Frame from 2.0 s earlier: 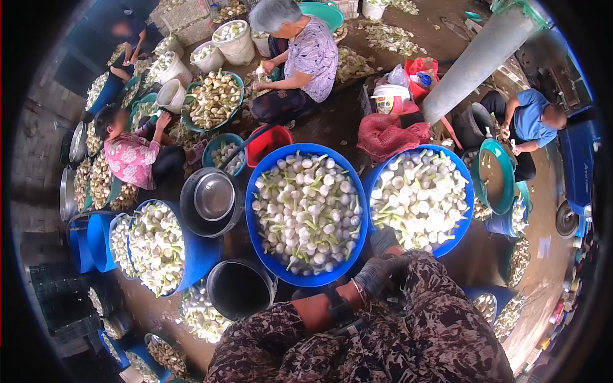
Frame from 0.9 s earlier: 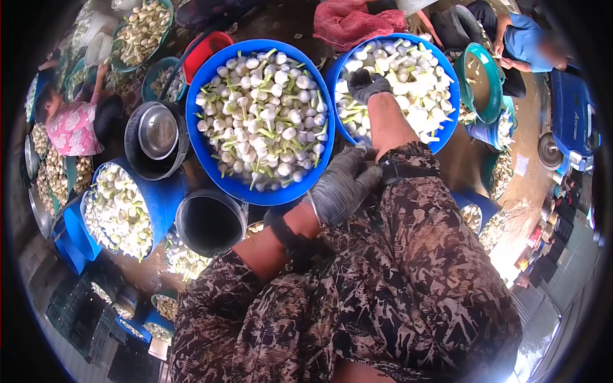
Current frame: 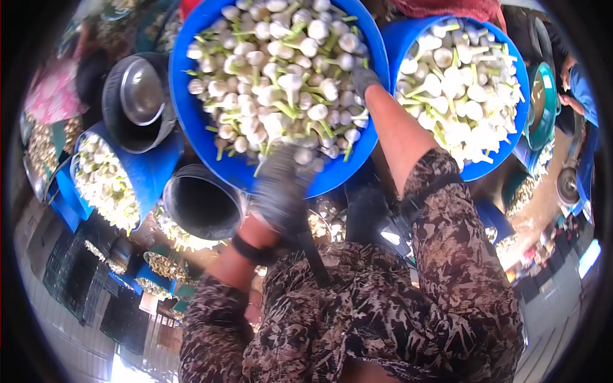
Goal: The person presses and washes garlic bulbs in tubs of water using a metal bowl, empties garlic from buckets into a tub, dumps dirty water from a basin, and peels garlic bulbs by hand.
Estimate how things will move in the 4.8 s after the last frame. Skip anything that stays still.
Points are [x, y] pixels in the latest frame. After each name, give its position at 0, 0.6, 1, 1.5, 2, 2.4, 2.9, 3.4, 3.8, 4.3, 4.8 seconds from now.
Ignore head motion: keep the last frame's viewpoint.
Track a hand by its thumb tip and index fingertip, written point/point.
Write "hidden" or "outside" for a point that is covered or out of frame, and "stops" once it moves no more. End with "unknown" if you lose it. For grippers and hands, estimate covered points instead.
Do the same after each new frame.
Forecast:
left hand: [318, 164]/[311, 144] [189, 116]/[191, 120] [189, 118]/[190, 118] [195, 118]/[193, 115] [199, 118]/[193, 112] stops

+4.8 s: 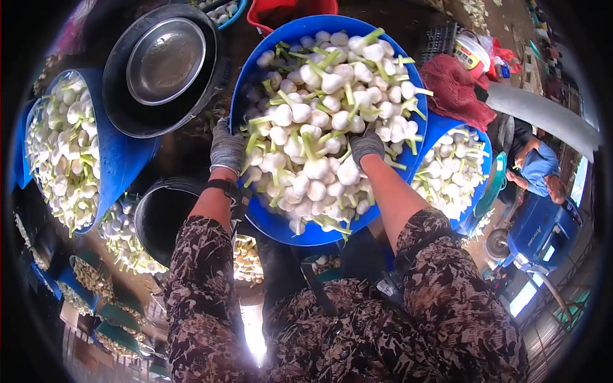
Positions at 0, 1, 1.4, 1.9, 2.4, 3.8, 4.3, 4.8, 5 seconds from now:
large stainless steel bowl: hidden [367, 137] [382, 143] [377, 150] [347, 154] [330, 139] [326, 141] [435, 127] [431, 133]
left hand: [239, 128]/[233, 118] [361, 126]/[354, 125] [366, 141]/[360, 143] [357, 161]/[355, 166] [257, 159]/[271, 151] [253, 154]/[273, 147] [256, 161]/[279, 156] [414, 175]/[400, 166] [434, 208]/[443, 189]
right hand: [352, 130]/[363, 129] [399, 159]/[396, 157] [427, 132]/[426, 130] [415, 108]/[399, 106] [418, 130]/[403, 122] [310, 110]/[324, 79] [367, 104]/[375, 88] [481, 156]/[454, 123] [502, 176]/[483, 150]

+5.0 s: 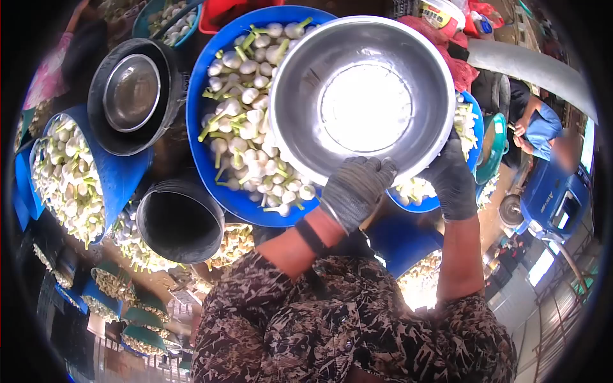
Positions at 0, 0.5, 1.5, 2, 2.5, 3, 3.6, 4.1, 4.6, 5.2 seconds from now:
large stainless steel bowl: [362, 101] [367, 103] [418, 97] [340, 79] [115, 117] [158, 238] [173, 234] [173, 223] [154, 201] [152, 203]
left hand: [382, 181]/[390, 159] [245, 102]/[221, 90] [311, 56]/[298, 36] [303, 143]/[294, 127] [278, 195]/[267, 174] [278, 203]/[272, 189] [192, 266]/[183, 264] [174, 252]/[177, 250] [164, 228]/[164, 225] [239, 127]/[219, 111]
right hand: [453, 136]/[435, 110] [418, 146]/[415, 144] [439, 149]/[433, 144] [393, 121]/[388, 114] [149, 104]/[157, 101] [172, 208]/[175, 194] [182, 195]/[181, 176] [182, 193]/[184, 169] [170, 190]/[169, 171] [286, 151]/[289, 135]

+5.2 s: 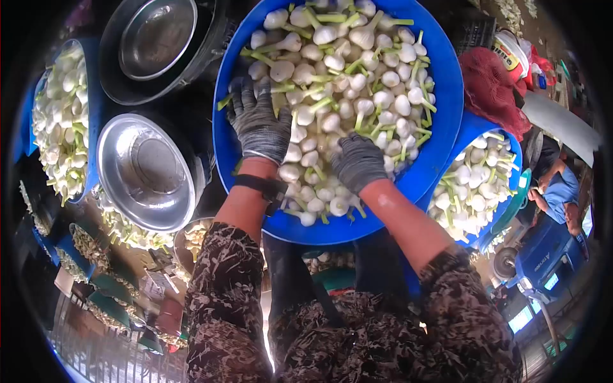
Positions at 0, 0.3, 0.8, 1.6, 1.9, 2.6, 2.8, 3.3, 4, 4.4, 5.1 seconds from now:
left hand: [287, 106]/[268, 75] [296, 88]/[276, 61] [335, 46]/[328, 22] [334, 158]/[333, 125] [329, 140]/[328, 122] [353, 211]/[342, 192] [353, 212]/[342, 194] [333, 227]/[328, 215] [332, 229]/[328, 222] [301, 259]/[306, 251] [330, 374]/[329, 371]
right hand: [334, 153]/[341, 136] [339, 79]/[338, 74] [406, 139]/[407, 130] [347, 169]/[350, 130] [368, 138]/[368, 125] [302, 50]/[301, 41] [301, 50]/[303, 45] [305, 107]/[310, 97] [345, 207]/[339, 199] [337, 226]/[335, 215] [337, 344]/[330, 337]

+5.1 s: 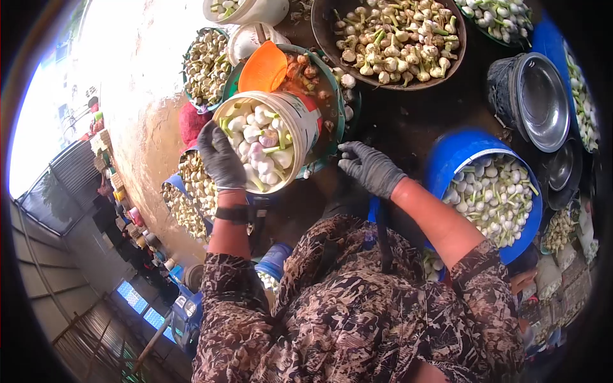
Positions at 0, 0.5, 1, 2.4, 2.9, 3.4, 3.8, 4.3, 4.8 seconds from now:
white plastic bucket with printed label: [265, 137] [261, 141] [264, 139] [478, 186] [453, 166] [458, 193] [454, 190] [470, 162] [401, 99]
left hand: [217, 127]/[213, 121] [213, 138]/[228, 134] [205, 138]/[224, 133] [533, 232]/[546, 219] [509, 153]/[497, 148] [526, 208]/[522, 186] [490, 149]/[480, 150] [489, 49]/[464, 45] [408, 114]/[403, 104]
right hand: [340, 163]/[343, 147] [293, 150]/[307, 139] [306, 128]/[321, 128] [495, 254]/[492, 248] [478, 243]/[478, 237] [484, 275]/[489, 271] [491, 284]/[496, 280] [491, 231]/[498, 220] [511, 210]/[519, 214]

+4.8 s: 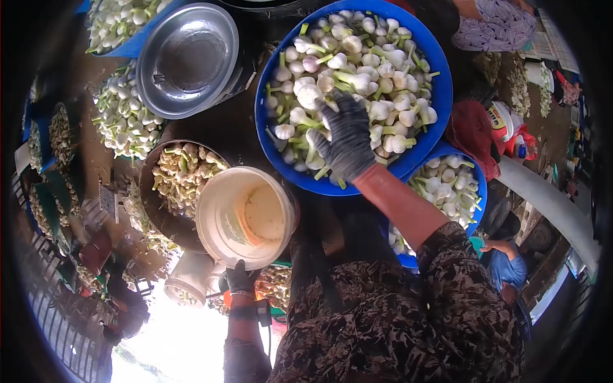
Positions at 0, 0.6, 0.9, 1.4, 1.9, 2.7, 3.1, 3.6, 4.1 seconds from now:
white plastic bucket with printed label: [246, 217] [249, 207] [249, 207] [256, 205] [237, 210] [247, 207] [264, 202] [259, 198] [281, 196]
left hand: [240, 258]/[237, 253] [247, 245]/[246, 239] [248, 243]/[247, 238] [241, 240]/[250, 240] [227, 250]/[225, 248] [227, 247]/[225, 245] [252, 238]/[251, 242] [276, 222]/[268, 218] [282, 217]/[283, 220]
right hand: [306, 140]/[312, 111] [305, 86]/[317, 69] [353, 78]/[367, 57] [439, 163]/[453, 156] [418, 165]/[430, 161] [434, 182]/[440, 183] [439, 207]/[450, 211] [410, 215]/[424, 216] [398, 212]/[412, 212]

